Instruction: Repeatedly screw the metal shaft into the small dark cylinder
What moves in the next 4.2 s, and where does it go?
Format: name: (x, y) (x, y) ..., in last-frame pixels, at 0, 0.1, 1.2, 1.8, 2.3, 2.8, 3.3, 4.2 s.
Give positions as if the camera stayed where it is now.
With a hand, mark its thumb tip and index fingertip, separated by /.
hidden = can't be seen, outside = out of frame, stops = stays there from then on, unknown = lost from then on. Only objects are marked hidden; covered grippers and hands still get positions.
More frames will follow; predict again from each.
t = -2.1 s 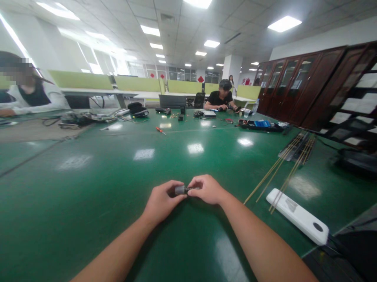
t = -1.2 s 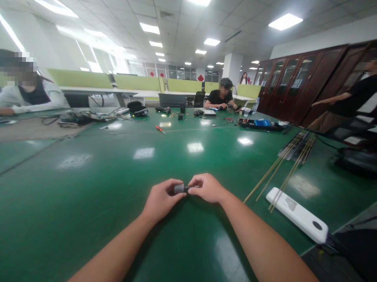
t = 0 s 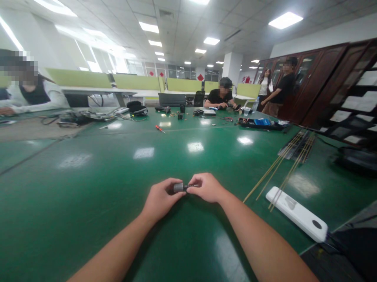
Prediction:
right hand: (188, 191)/(189, 189) (188, 191)/(189, 189) (189, 190)/(190, 189) (189, 190)/(189, 187) (190, 190)/(190, 187) (191, 189)/(192, 186) (192, 188)/(193, 185) (195, 186)/(195, 184)

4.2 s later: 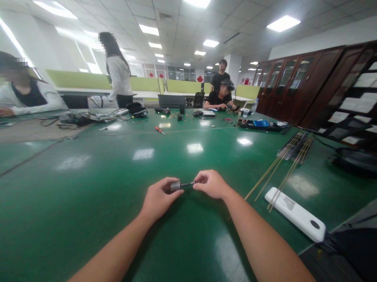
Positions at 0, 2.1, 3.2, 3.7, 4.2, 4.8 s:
small dark cylinder with grey band: (174, 186) hidden hidden hidden (130, 191) (170, 191)
right hand: (194, 187)/(195, 185) (189, 194)/(181, 195) (184, 204)/(178, 197) (184, 205)/(178, 197) (183, 197)/(183, 193) (185, 201)/(183, 186)

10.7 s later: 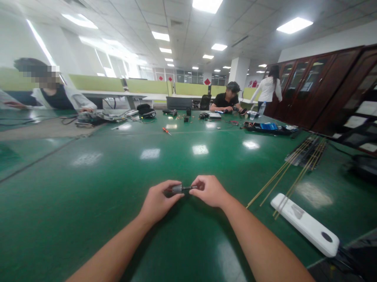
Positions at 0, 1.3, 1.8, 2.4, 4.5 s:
right hand: (191, 192)/(192, 190) (193, 191)/(194, 189) (194, 190)/(195, 188) (194, 190)/(195, 187) (189, 206)/(184, 202)

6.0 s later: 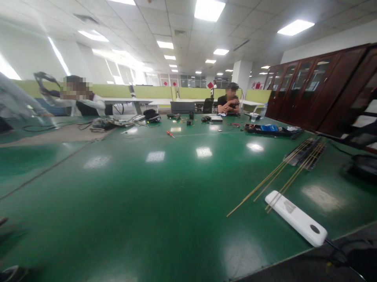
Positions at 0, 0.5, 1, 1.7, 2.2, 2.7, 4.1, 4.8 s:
small dark cylinder with grey band: (8, 275) (67, 234) (120, 197) (183, 187) stops

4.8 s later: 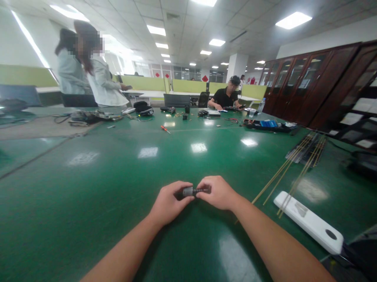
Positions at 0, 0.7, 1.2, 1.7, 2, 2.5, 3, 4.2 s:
right hand: (198, 195)/(198, 193) (199, 194)/(198, 192) (199, 194)/(199, 192) (200, 193)/(199, 192) (200, 194)/(200, 192) (200, 193)/(200, 191) (202, 192)/(201, 190) (205, 190)/(205, 188)

